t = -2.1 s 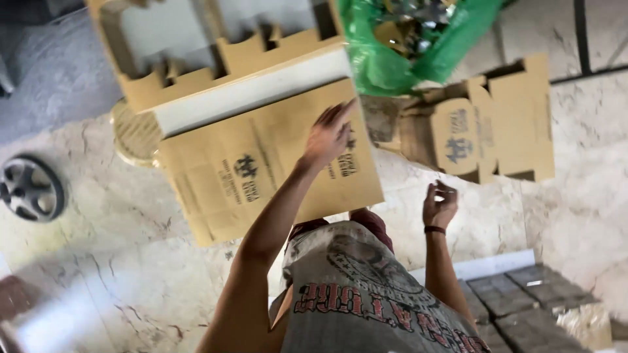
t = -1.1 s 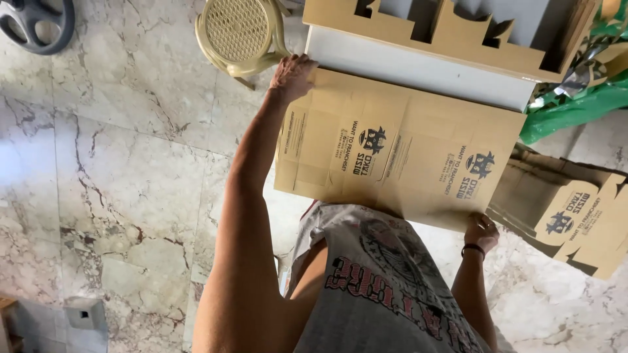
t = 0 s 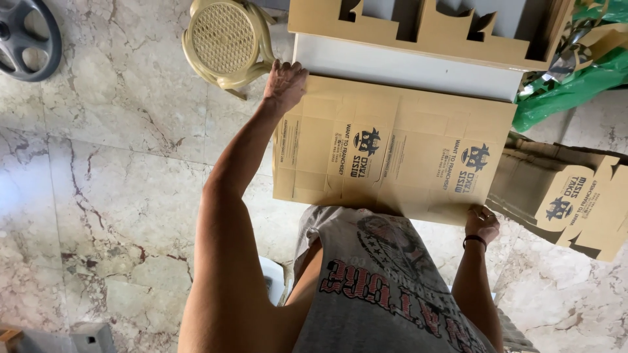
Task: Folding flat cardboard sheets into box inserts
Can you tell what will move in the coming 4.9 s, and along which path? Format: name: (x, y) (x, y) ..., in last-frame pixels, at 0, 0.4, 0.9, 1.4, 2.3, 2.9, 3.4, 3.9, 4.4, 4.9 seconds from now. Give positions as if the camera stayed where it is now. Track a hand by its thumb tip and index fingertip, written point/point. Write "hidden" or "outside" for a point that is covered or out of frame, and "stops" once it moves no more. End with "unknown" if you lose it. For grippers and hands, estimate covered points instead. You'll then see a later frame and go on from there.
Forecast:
bunch of printed die-cut cardboard sheets: (392, 147) (393, 148) (394, 148) (387, 147) (391, 149) (444, 183) (419, 189) (416, 187) (427, 184) (432, 173)
left hand: (303, 87)/(304, 77) (306, 83)/(302, 87) (279, 94)/(271, 71) (294, 178)/(269, 151) (296, 186)/(295, 183) (317, 196)/(316, 184) (286, 206)/(282, 201) (378, 199)/(366, 172) (440, 196)/(455, 158) (439, 191)/(469, 171)
right hand: (475, 210)/(474, 206) (434, 152)/(446, 137) (341, 96)/(353, 92) (352, 114)/(365, 108) (370, 192)/(367, 188) (459, 208)/(453, 202) (454, 232)/(449, 227) (473, 231)/(458, 227) (467, 227)/(469, 240) (511, 166)/(492, 171)

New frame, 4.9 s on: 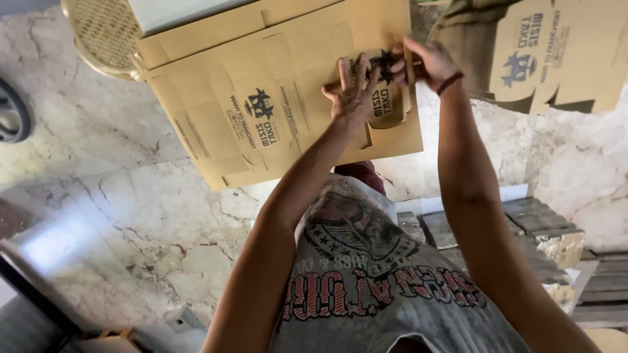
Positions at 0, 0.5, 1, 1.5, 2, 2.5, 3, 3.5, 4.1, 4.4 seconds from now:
bunch of printed die-cut cardboard sheets: (285, 90) (292, 95) (288, 90) (300, 98) (299, 102) (300, 102) (306, 97) (312, 95) stops
left hand: (353, 103)/(379, 66) (355, 106)/(380, 65) (349, 102)/(380, 67) (312, 124)/(356, 110) (311, 124)/(355, 116) (312, 127)/(355, 116) (319, 109)/(363, 103) (368, 133)/(386, 81) (356, 114)/(389, 87) (348, 114)/(388, 87)
right hand: (402, 40)/(394, 55) (370, 20)/(381, 45) (424, 42)/(440, 30) (304, 164)/(307, 170) (307, 166)/(304, 173) (318, 157)/(316, 170) (355, 144)/(349, 135) (362, 137)/(358, 154) (366, 139)/(356, 145) (363, 145)/(360, 170)

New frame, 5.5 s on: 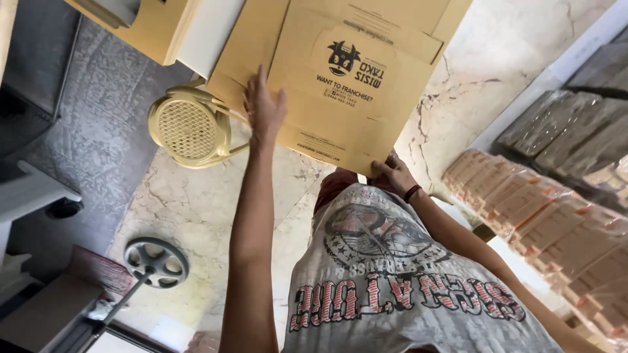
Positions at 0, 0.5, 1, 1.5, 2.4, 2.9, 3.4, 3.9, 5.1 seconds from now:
bunch of printed die-cut cardboard sheets: (371, 24) (355, 38) (358, 43) (361, 37) (364, 20) (365, 13) (367, 9) (365, 6) (392, 13)
left hand: (286, 90)/(266, 64) (360, 147)/(345, 98) (355, 145)/(346, 98) (383, 106)/(364, 56) (345, 107)/(367, 63) (373, 108)/(370, 51) (360, 96)/(375, 55) (359, 105)/(374, 63) outside
right hand: (371, 157)/(376, 151) (368, 171)/(372, 173) (375, 175)/(379, 176) (393, 118)/(391, 121) (382, 110)/(379, 118) (380, 110)/(371, 110) (390, 104)/(382, 117) (385, 97)/(382, 107) (370, 128)/(364, 127)

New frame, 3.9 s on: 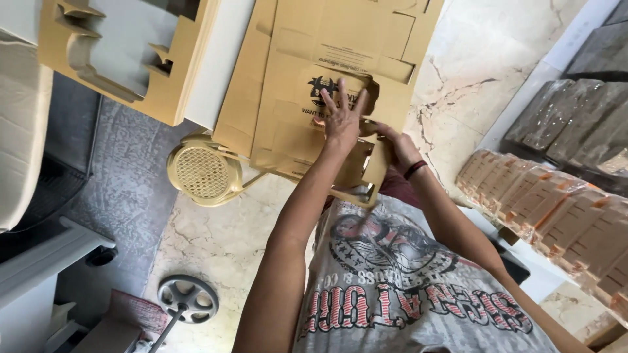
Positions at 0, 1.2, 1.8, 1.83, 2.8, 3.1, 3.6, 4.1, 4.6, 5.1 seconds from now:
bunch of printed die-cut cardboard sheets: (345, 44) (371, 47) (422, 58) (424, 54) (336, 86) (330, 84) (335, 70) (339, 58) (338, 55) (338, 50)
left hand: (355, 129)/(362, 91) (320, 6)/outside (391, 16)/outside (389, 15)/outside (360, 158)/(362, 153) (403, 130)/(405, 148) outside outside outside outside
right hand: (376, 122)/(375, 130) (366, 151)/(362, 150) (450, 156)/(455, 146) (459, 151)/(465, 140) outside outside outside outside outside outside

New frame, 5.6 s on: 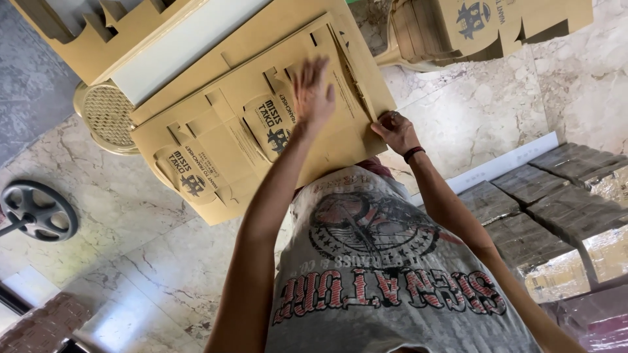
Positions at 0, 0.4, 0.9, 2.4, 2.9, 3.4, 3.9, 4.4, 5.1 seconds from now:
bunch of printed die-cut cardboard sheets: (260, 120) (256, 120) (255, 123) (257, 120) (261, 118) (248, 120) (248, 122) (241, 123) (241, 122)
left hand: (333, 81)/(328, 54) (313, 30)/(314, 16) (321, 31)/(313, 10) (346, 106)/(336, 71) (330, 61)/(335, 48) (297, 31)/(286, 11) (315, 25)/(307, 10) (289, 14)/(289, 1) (290, 24)/(289, 5)
right hand: (371, 124)/(380, 125) (373, 122)/(380, 115) (372, 130)/(386, 138) (375, 125)/(384, 125) (356, 74)/(368, 73) (347, 67)/(354, 63) (340, 65)/(346, 71) (348, 64)/(347, 64) (344, 72)/(336, 72)

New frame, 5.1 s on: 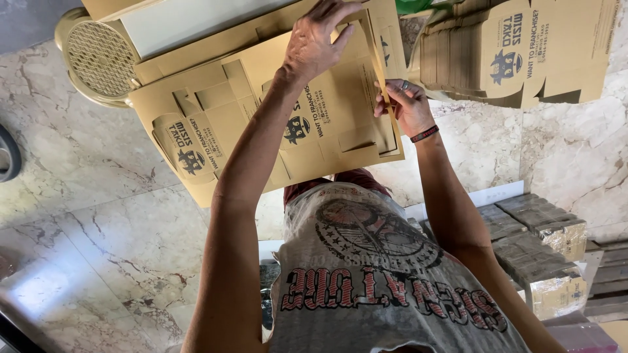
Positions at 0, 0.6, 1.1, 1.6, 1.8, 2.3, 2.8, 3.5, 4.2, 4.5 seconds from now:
bunch of printed die-cut cardboard sheets: (270, 110) (273, 108) (275, 107) (270, 105) (271, 102) (271, 96) (275, 100) (271, 104) (277, 113) (285, 116)
left hand: (352, 25)/(358, 6) (347, 27)/(349, 12) (342, 18)/(348, 2) (349, 10)/outside (350, 30)/outside (339, 7)/outside (349, 16)/outside (385, 123)/(369, 72) (319, 135)/(356, 107) (312, 132)/(358, 113)
right hand: (388, 87)/(378, 85) (389, 81)/(378, 85) (395, 67)/(390, 75) (403, 63)/(400, 69) (410, 90)/(414, 101) (390, 122)/(407, 113) (403, 142)/(398, 144) (400, 146)/(407, 152) (335, 155)/(331, 151) (337, 157)/(338, 176)

